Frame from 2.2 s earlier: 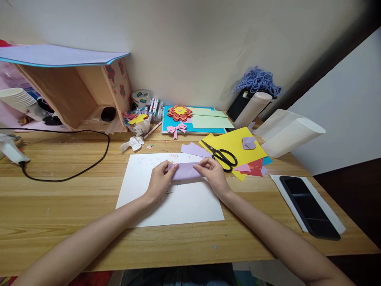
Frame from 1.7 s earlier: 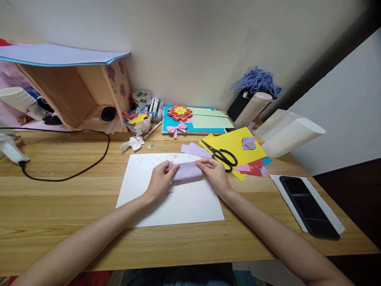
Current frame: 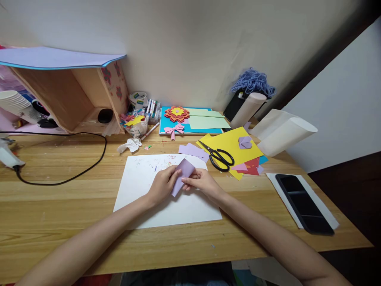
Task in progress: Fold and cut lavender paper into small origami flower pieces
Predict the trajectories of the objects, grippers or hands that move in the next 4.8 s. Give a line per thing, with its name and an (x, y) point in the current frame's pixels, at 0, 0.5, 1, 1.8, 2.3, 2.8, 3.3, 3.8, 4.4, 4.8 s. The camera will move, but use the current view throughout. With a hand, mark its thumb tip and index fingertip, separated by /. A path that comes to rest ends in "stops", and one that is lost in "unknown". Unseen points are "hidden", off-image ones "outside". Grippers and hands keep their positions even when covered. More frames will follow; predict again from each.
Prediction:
left hand: (180, 171)/(177, 180) (180, 170)/(178, 179) (180, 169)/(178, 179) (181, 172)/(182, 175) (177, 167)/(174, 176) (185, 174)/(184, 175) (185, 174)/(183, 181) (182, 174)/(180, 183) (180, 170)/(179, 178) (180, 171)/(183, 174)
right hand: (182, 179)/(181, 178) (184, 174)/(184, 176) (188, 167)/(188, 173) (186, 177)/(189, 180) (190, 167)/(190, 170) (190, 167)/(189, 170) (186, 173)/(185, 175) (190, 170)/(190, 172) (193, 166)/(192, 165) (191, 168)/(191, 172)

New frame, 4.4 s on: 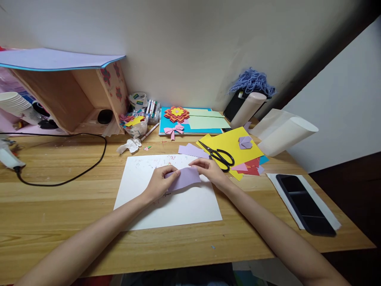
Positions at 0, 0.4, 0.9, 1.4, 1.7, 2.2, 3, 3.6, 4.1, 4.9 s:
lavender origami paper: (183, 179) (186, 177) (184, 181) (191, 168) (188, 177) (185, 171) (184, 171) (179, 169) (181, 166) (182, 170)
left hand: (180, 171)/(179, 178) (180, 171)/(183, 175) (179, 174)/(176, 178) (170, 167)/(169, 169) (188, 191)/(189, 166) (185, 179)/(185, 165) (178, 172)/(182, 165) (179, 167)/(182, 165) (182, 172)/(185, 168) (185, 175)/(182, 172)
right hand: (192, 166)/(191, 166) (190, 168)/(191, 172) (188, 171)/(190, 175) (198, 159)/(205, 165) (190, 167)/(195, 172) (196, 160)/(192, 167) (195, 164)/(193, 149) (193, 178)/(182, 173) (190, 169)/(190, 173) (191, 165)/(193, 169)

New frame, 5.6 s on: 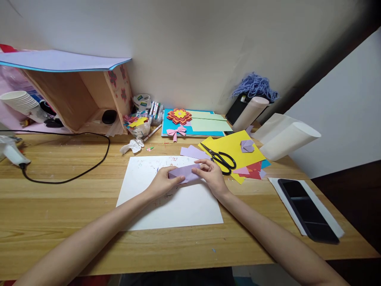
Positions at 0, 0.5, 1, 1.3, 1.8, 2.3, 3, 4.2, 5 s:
left hand: (187, 177)/(184, 177) (185, 175)/(184, 178) (184, 175)/(183, 178) (184, 174)/(184, 178) (184, 174)/(184, 179) (185, 173)/(184, 179) (183, 175)/(181, 181) (181, 170)/(179, 177) (185, 174)/(181, 182)
right hand: (192, 169)/(195, 163) (189, 174)/(192, 171) (190, 171)/(192, 173) (191, 170)/(193, 173) (190, 170)/(193, 173) (190, 170)/(192, 172) (183, 184)/(184, 182) (186, 179)/(187, 182) (194, 172)/(192, 172)

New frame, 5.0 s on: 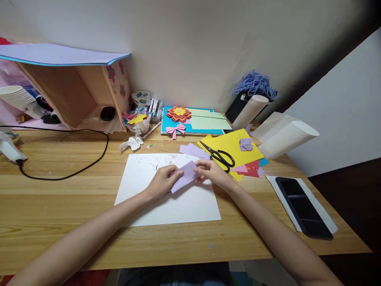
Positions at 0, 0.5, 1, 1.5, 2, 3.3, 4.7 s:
lavender origami paper: (184, 176) (186, 161) (183, 166) (189, 161) (186, 163) (187, 165) (184, 163)
left hand: (184, 171)/(180, 179) (185, 173)/(182, 169) (181, 173)/(178, 178) (177, 168)/(175, 172) (183, 171)/(179, 176) (180, 168)/(177, 174) (179, 165)/(177, 169)
right hand: (193, 169)/(190, 169) (191, 165)/(192, 166) (187, 169)/(189, 171) (193, 164)/(194, 165) (191, 167)/(191, 168) (197, 165)/(200, 168) (197, 162)/(195, 155)

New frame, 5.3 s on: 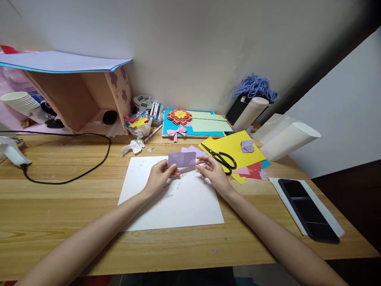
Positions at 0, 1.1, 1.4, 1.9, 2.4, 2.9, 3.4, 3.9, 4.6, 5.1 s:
lavender origami paper: (182, 160) (188, 169) (190, 169) (187, 168) (186, 174) (183, 169) (181, 169) (183, 174) (181, 172) (184, 171)
left hand: (178, 164)/(176, 168) (184, 172)/(183, 173) (185, 175)/(185, 173) (185, 172)/(185, 177) (177, 167)/(185, 177) (177, 162)/(180, 175) (180, 167)/(183, 180) (180, 169)/(188, 181) (182, 169)/(180, 178) (184, 170)/(183, 177)
right hand: (196, 165)/(197, 158) (188, 176)/(190, 166) (189, 173)/(190, 171) (189, 175)/(186, 170) (190, 178)/(182, 172) (193, 177)/(191, 167) (189, 175)/(190, 174) (188, 177)/(194, 177) (184, 180)/(188, 185) (192, 167)/(192, 172)

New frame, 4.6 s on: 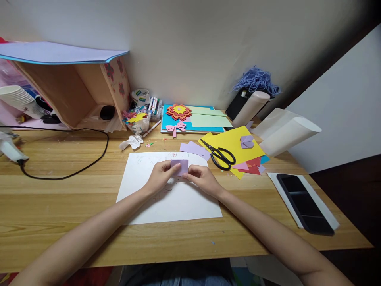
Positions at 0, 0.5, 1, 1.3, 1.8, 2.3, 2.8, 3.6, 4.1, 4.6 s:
lavender origami paper: (180, 167) (183, 166) (185, 168) (179, 182) (180, 175) (179, 169) (179, 167) (186, 178) (186, 182) (184, 184)
left hand: (181, 164)/(179, 173) (182, 165)/(182, 172) (184, 167)/(182, 172) (186, 172)/(181, 175) (181, 165)/(180, 170) (182, 166)/(180, 158) (182, 169)/(178, 158) (186, 172)/(185, 181) (185, 172)/(181, 183) (185, 172)/(179, 184)
right hand: (183, 175)/(187, 180) (191, 162)/(191, 167) (190, 163)/(189, 170) (183, 176)/(185, 179) (184, 176)/(184, 167) (188, 172)/(184, 172) (186, 177)/(185, 170) (189, 169)/(186, 167) (188, 172)/(186, 173) (192, 176)/(183, 176)

